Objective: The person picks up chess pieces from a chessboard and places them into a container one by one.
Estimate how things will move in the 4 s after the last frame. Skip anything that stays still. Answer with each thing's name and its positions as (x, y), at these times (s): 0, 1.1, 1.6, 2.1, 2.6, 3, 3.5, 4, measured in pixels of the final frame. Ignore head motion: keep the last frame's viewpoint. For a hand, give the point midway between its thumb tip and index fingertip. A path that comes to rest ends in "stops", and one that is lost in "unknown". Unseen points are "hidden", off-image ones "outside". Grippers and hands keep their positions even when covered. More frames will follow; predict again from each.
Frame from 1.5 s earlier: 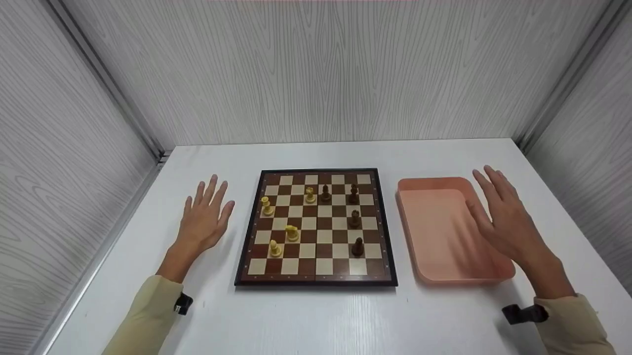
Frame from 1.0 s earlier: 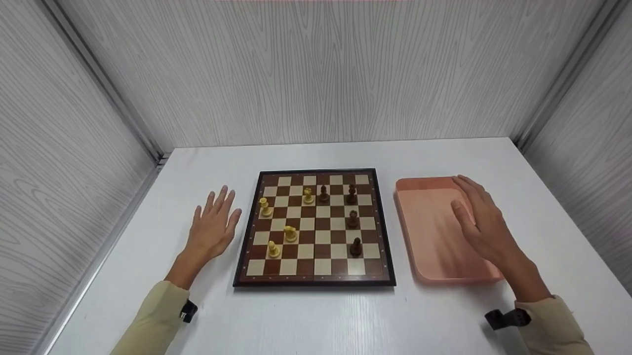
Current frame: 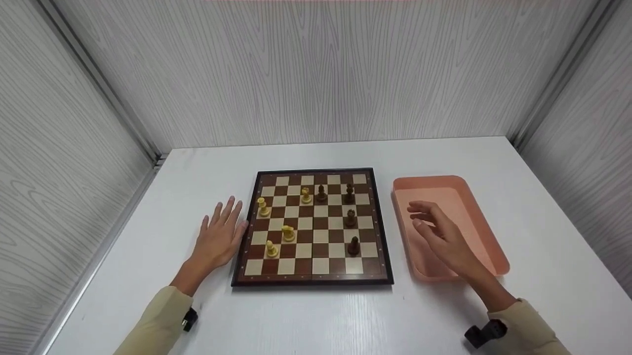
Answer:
right hand: (406, 208) (362, 229) (352, 235) (346, 239) (349, 241) (347, 242) (347, 240) (349, 234)

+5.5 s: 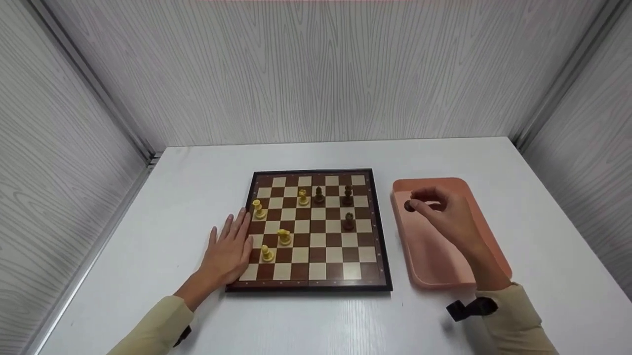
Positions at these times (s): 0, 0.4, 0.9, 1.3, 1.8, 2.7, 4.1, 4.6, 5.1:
dark brown chess bishop: (410, 205) (424, 202) (435, 202) (439, 201) (432, 209) (418, 191) stops
right hand: (406, 194) (422, 190) (431, 190) (434, 190) (436, 191) (412, 194) (351, 206) (344, 212) (342, 213)

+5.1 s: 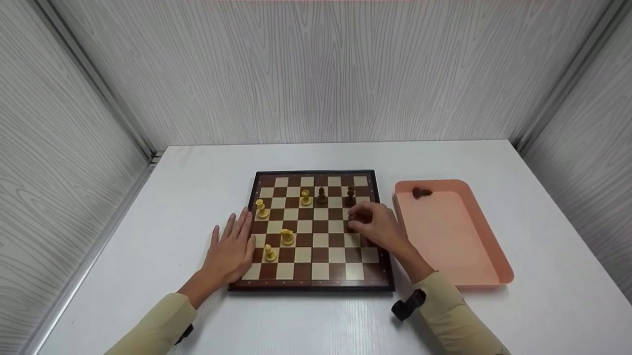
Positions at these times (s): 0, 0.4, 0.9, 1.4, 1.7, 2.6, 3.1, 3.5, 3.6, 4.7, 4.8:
dark brown chess knight: (352, 223) (352, 222) (350, 219) (356, 215) (364, 213) (396, 203) (416, 197) (426, 197) (427, 197) (435, 237) (435, 237)
right hand: (344, 214) (344, 213) (344, 209) (350, 207) (358, 204) (392, 191) (415, 186) (426, 185) (427, 186) (433, 195) (434, 194)

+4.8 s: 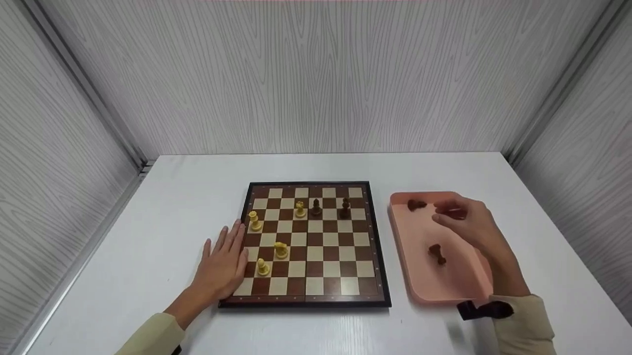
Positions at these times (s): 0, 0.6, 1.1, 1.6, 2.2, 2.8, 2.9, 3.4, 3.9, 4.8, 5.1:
dark brown chess king: (345, 209) (345, 209) (345, 209) (345, 209) (345, 209) (344, 209) (344, 209) (344, 209) (348, 208) (363, 210) (375, 209)
right hand: (429, 206) (418, 205) (393, 198) (367, 197) (347, 195) (339, 198) (339, 198) (340, 196) (342, 196) (358, 197) (369, 197)

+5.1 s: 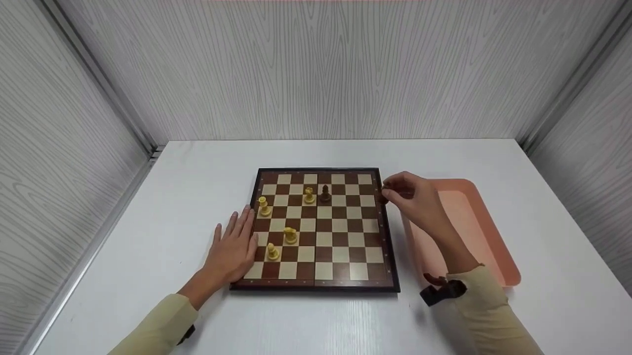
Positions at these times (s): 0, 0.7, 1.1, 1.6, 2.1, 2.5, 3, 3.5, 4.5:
dark brown chess king: (385, 195) (406, 195) (416, 195) (424, 196) (432, 197) (434, 199) (445, 201) stops
right hand: (379, 183) (401, 182) (412, 182) (420, 183) (424, 185) (427, 185) (427, 183) (412, 186) (352, 182)

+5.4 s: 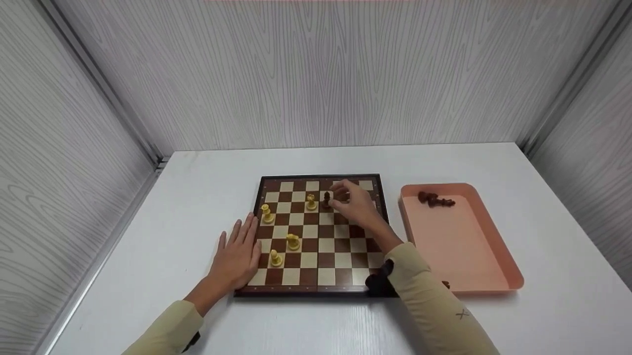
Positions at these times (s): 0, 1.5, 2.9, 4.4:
dark brown chess bishop: (327, 201) (327, 201) (336, 199) (389, 204)
right hand: (326, 191) (321, 191) (328, 190) (383, 192)

